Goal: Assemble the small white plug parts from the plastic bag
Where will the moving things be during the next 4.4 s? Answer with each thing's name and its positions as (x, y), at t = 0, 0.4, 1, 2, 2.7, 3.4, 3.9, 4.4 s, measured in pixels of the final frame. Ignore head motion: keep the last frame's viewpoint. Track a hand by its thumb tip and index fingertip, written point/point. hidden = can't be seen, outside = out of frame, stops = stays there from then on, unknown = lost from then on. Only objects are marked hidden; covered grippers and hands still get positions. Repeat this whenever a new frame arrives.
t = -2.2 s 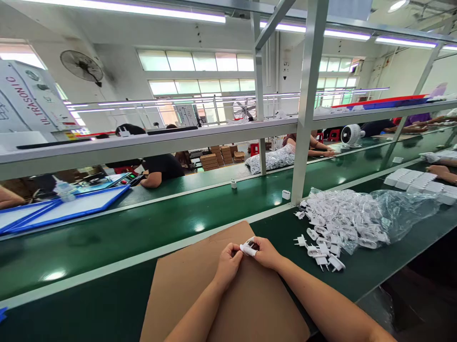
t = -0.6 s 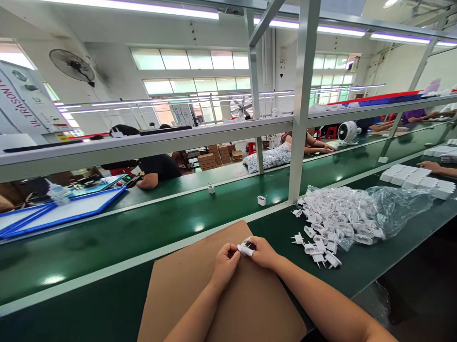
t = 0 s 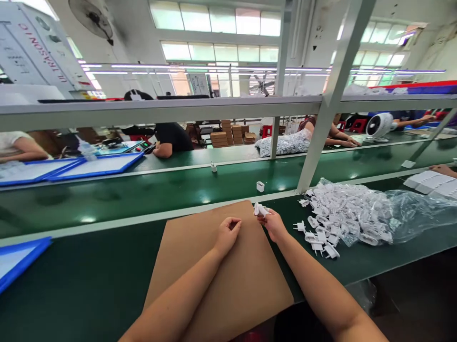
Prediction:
white charger housing: (260, 186) (260, 186) (260, 188) (203, 244) (204, 241) (212, 250) (214, 255) (206, 212)
white two-pin plug cap: (261, 210) (258, 213) (252, 224) (240, 227) (241, 227) (238, 225) (240, 221) (225, 195)
left hand: (240, 222)/(240, 223) (243, 227)/(242, 218) (251, 194)/(252, 191) (243, 236)/(238, 236) (243, 238)/(239, 237) (244, 236)/(241, 235) (240, 231)/(240, 223) (228, 202)/(225, 198)
right hand: (258, 210)/(256, 211) (255, 212)/(254, 215) (257, 230)/(254, 226) (244, 228)/(237, 223) (249, 229)/(241, 230) (247, 231)/(242, 230) (237, 231)/(238, 211) (236, 231)/(239, 220)

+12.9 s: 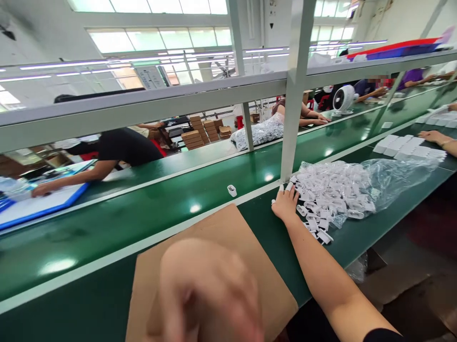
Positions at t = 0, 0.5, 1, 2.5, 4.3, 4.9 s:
white charger housing: (232, 191) (226, 194) (228, 242) (186, 263) (114, 232) (114, 232)
white two-pin plug cap: hidden (281, 195) (245, 224) (110, 303) (105, 228) (105, 228)
left hand: outside/(252, 294) (228, 199)/(226, 189) (238, 238)/(231, 235) (235, 243)/(231, 244) (248, 237)/(245, 221) (239, 230)/(239, 222)
right hand: (274, 201)/(282, 188) (272, 206)/(269, 197) (247, 212)/(248, 206) (231, 236)/(226, 232) (225, 234)/(227, 228) (229, 238)/(230, 239)

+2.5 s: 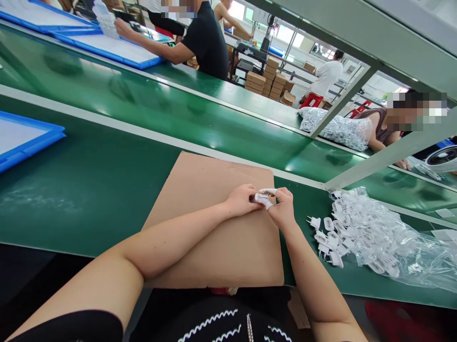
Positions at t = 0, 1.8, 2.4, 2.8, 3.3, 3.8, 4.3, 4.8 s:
left hand: (263, 206)/(258, 203) (278, 210)/(282, 197) (274, 200)/(275, 193) (273, 201)/(275, 194) (271, 200)/(273, 195) stops
right hand: (263, 198)/(262, 192) (257, 193)/(261, 189) (259, 198)/(259, 199) stops

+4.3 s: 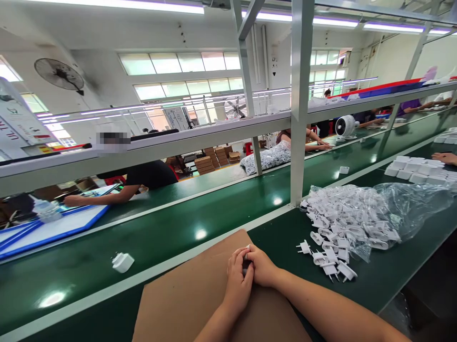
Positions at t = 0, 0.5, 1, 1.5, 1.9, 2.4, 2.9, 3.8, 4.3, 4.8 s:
left hand: (248, 263)/(250, 250) (248, 263)/(251, 251) (249, 263)/(250, 251) (249, 263)/(251, 251) (249, 263)/(250, 251) (249, 263)/(251, 251) (249, 263)/(251, 251) (249, 261)/(246, 243) (248, 258)/(247, 247) (253, 259)/(251, 261)
right hand: (245, 270)/(243, 269) (244, 270)/(243, 270) (245, 269)/(242, 268) (245, 270)/(242, 269) (245, 269)/(242, 268) (244, 270)/(242, 269) (244, 270)/(241, 268) (248, 263)/(244, 257) unknown

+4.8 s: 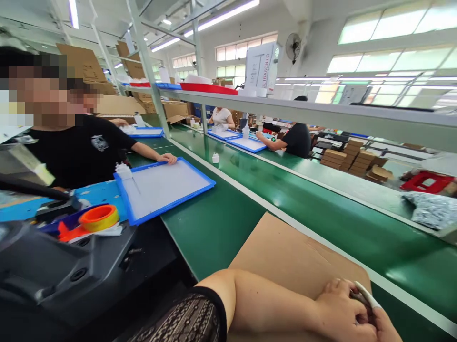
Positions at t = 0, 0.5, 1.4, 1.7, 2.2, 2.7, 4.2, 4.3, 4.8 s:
white charger housing: hidden hidden hidden hidden hidden hidden (362, 341) (356, 337) (342, 320)
white two-pin plug cap: hidden hidden hidden hidden hidden (362, 322) (364, 314) (357, 318) (352, 322)
left hand: (379, 337)/(369, 330) (377, 333)/(377, 340) (374, 332)/(369, 341) (376, 329)/(371, 333) (375, 321)/(370, 324) (363, 291)/(349, 286) outside/(347, 329) outside/(343, 329) outside/(342, 328)

